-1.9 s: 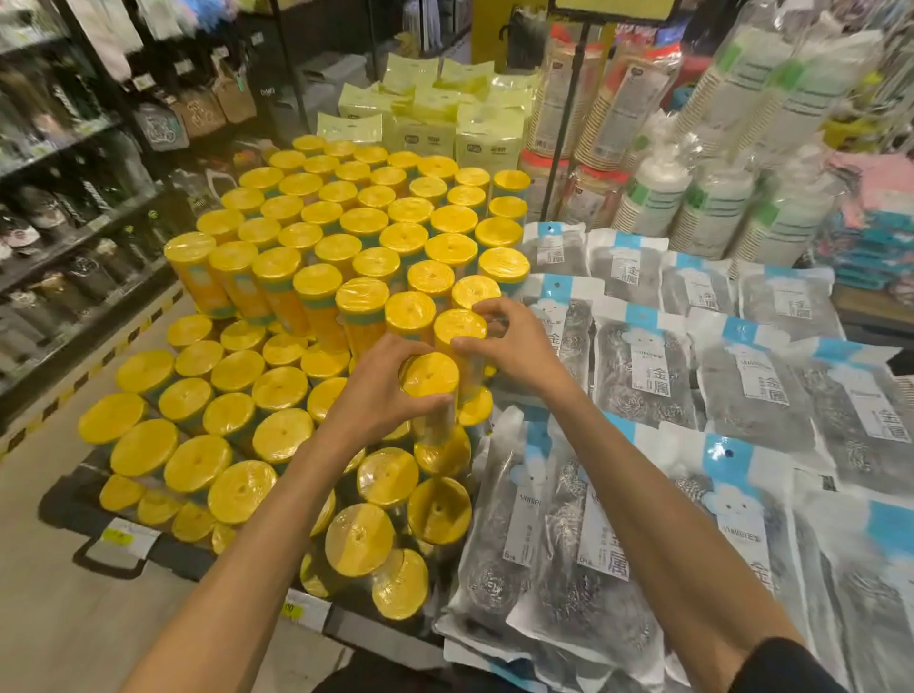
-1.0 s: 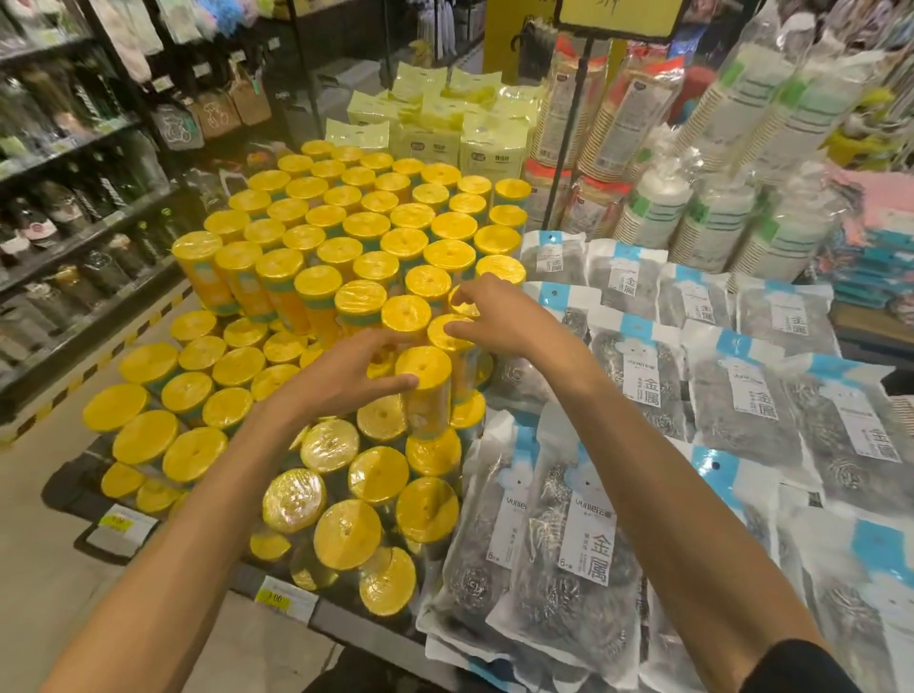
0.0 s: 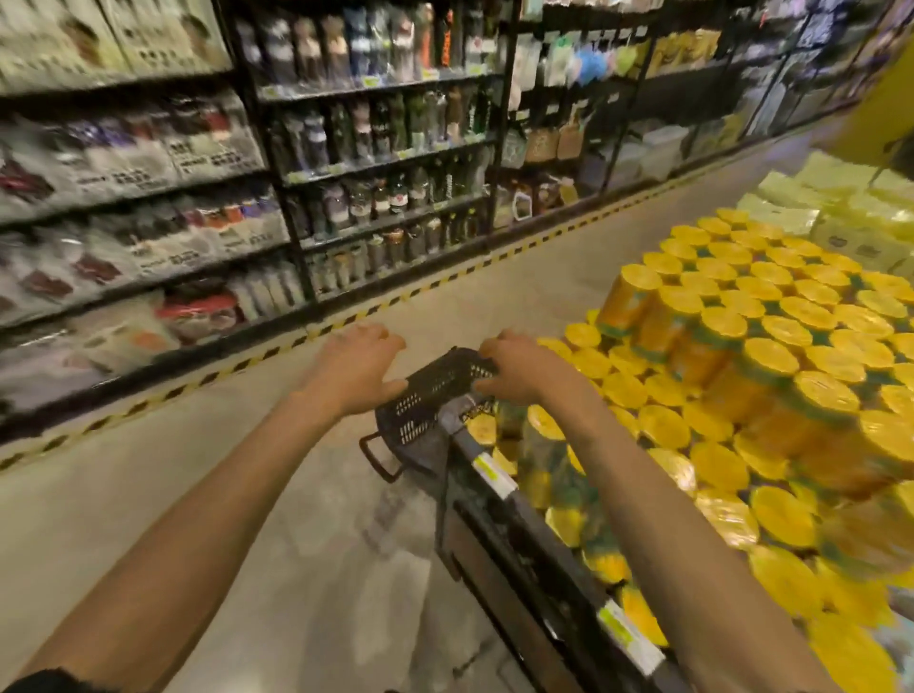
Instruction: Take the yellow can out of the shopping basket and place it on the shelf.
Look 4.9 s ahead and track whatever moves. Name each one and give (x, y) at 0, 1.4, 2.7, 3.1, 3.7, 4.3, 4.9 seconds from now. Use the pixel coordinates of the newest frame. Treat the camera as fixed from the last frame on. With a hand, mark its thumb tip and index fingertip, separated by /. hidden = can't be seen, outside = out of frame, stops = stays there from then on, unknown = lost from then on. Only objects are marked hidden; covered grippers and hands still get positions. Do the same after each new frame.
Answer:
yellow-lidded can: hidden (444, 442) (444, 442) (444, 442) (444, 442) (443, 447) (436, 400)
yellow-lidded can: hidden (439, 481) (439, 481) (439, 481) (439, 481) (440, 477) (431, 441)
left hand: (411, 381)/(407, 338) (352, 288)/(362, 277) (424, 370)/(441, 374) (434, 415)/(448, 419) (439, 445)/(457, 447) (433, 451)/(454, 451) (426, 407)/(446, 403)
right hand: (471, 385)/(483, 359) (385, 302)/(405, 298) (421, 399)/(431, 414) (429, 436)/(438, 451) (437, 461)/(449, 480) (432, 465)/(448, 484) (424, 429)/(438, 445)

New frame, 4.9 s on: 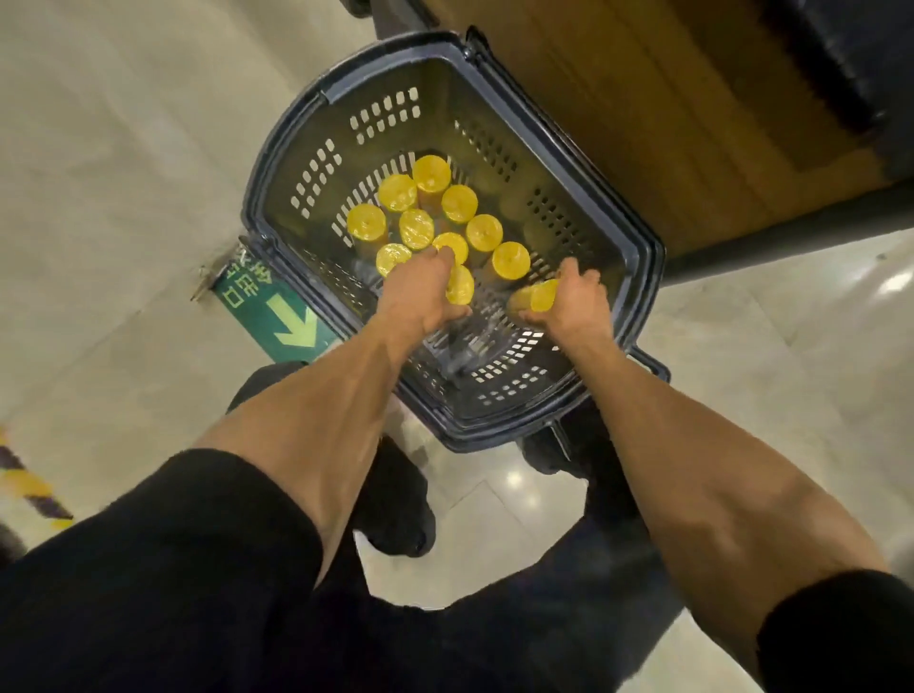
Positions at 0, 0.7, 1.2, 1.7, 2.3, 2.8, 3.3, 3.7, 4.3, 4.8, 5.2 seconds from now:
yellow-lidded can: (537, 299) outside hidden hidden hidden hidden hidden hidden hidden hidden hidden

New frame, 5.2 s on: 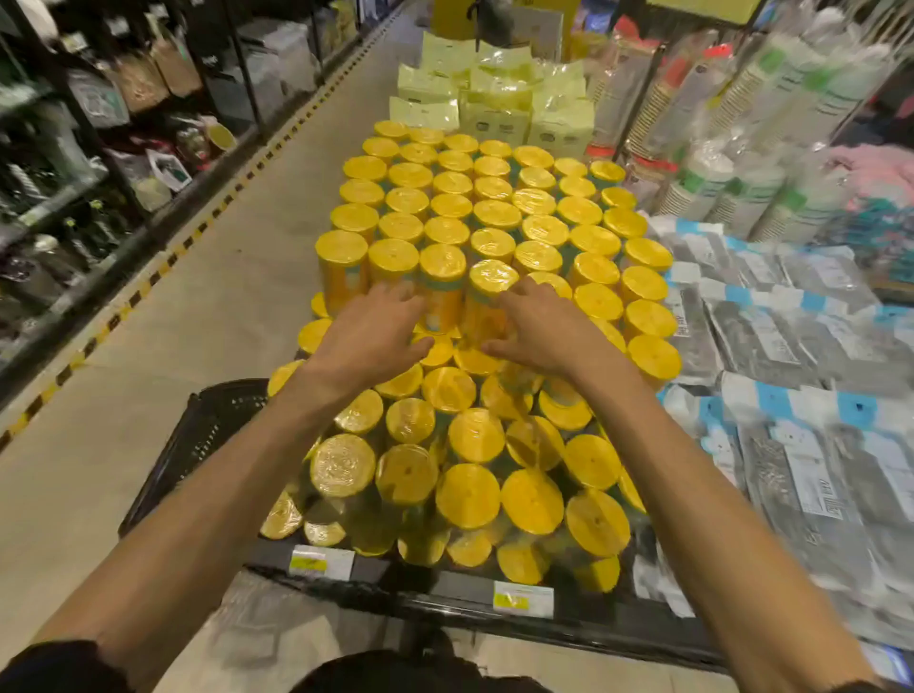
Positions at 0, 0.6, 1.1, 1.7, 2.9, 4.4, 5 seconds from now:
yellow-lidded can: hidden (244, 481) (244, 481) (244, 481) (244, 481) (248, 488) (229, 469)
yellow-lidded can: (284, 510) (284, 510) (284, 510) (284, 510) (284, 510) (280, 508) (252, 501)
left hand: (434, 337)/(420, 311) outside outside outside (186, 453)/(202, 445) (242, 497)/(255, 476) (224, 480)/(239, 457)
right hand: (481, 344)/(497, 305) (56, 425)/(79, 356) outside (34, 346)/(64, 314) (203, 483)/(229, 488) (266, 504)/(289, 511) (239, 493)/(263, 505)

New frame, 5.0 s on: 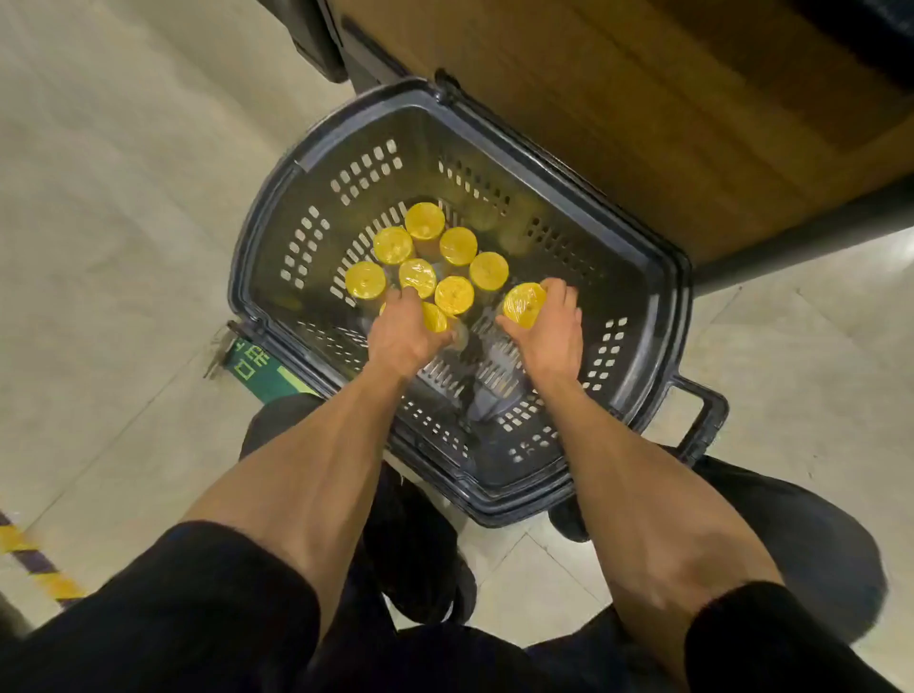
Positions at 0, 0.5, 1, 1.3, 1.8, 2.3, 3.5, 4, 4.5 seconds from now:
yellow-lidded can: (436, 321) (345, 304) hidden hidden hidden hidden hidden hidden hidden
yellow-lidded can: (521, 306) (702, 284) hidden hidden hidden hidden hidden hidden hidden
left hand: (454, 334)/(416, 301) (407, 362)/(315, 255) unknown
right hand: (497, 319)/(542, 289) (641, 287)/(777, 213) unknown

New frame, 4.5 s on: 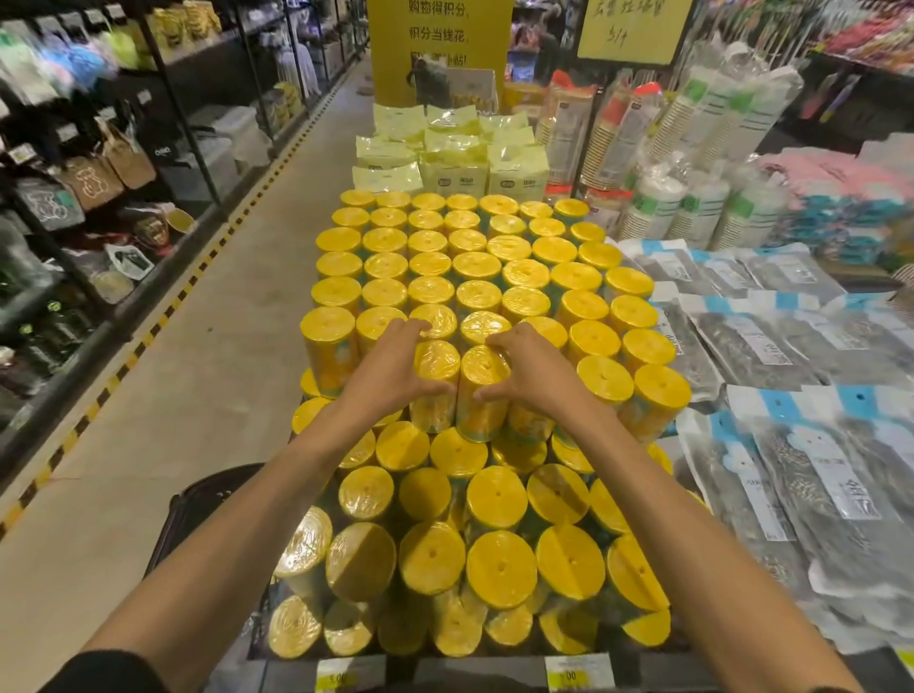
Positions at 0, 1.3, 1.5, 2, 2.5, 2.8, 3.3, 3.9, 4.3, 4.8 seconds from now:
left hand: (456, 390)/(430, 325) (114, 496)/(104, 443) outside outside outside outside (109, 514)/(133, 496) (213, 556)/(231, 540) (246, 576)/(267, 557) (261, 581)/(281, 559)
right hand: (470, 399)/(489, 336) (228, 463)/(252, 403) (78, 544)/(120, 463) outside outside/(41, 502) (53, 515)/(107, 481) (148, 549)/(185, 544) (232, 575)/(260, 571) (268, 587)/(291, 579) (282, 589)/(303, 568)

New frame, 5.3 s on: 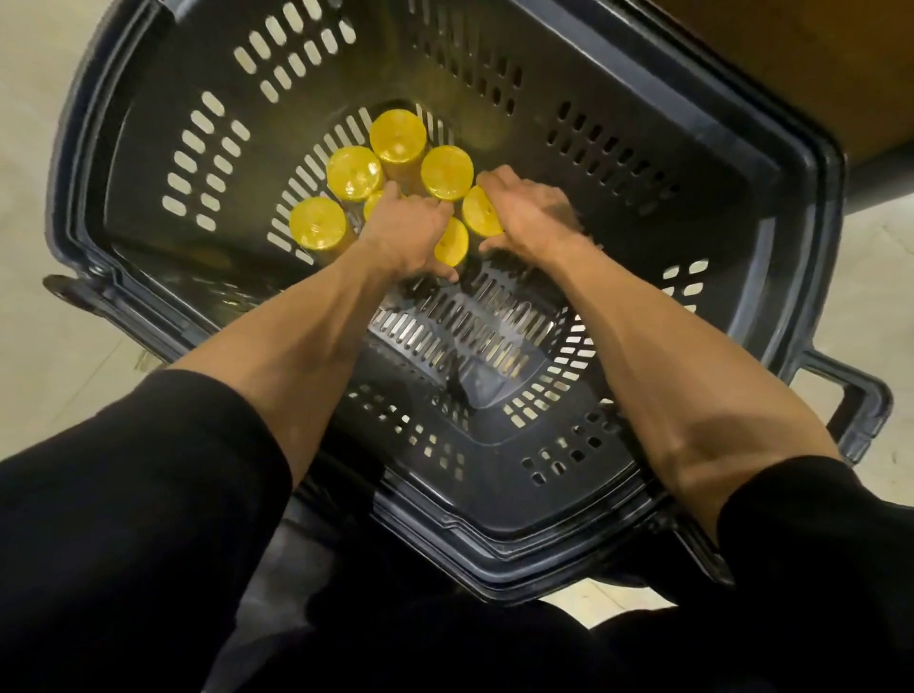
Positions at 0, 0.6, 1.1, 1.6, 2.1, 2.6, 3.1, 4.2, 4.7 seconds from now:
yellow-lidded can: (450, 243) (426, 257) hidden hidden hidden hidden hidden hidden hidden
yellow-lidded can: (481, 213) (528, 207) hidden hidden hidden hidden hidden hidden hidden
left hand: (455, 277)/(432, 223) (443, 306)/(417, 218) unknown
right hand: (484, 252)/(485, 183) (516, 248)/(553, 163) unknown

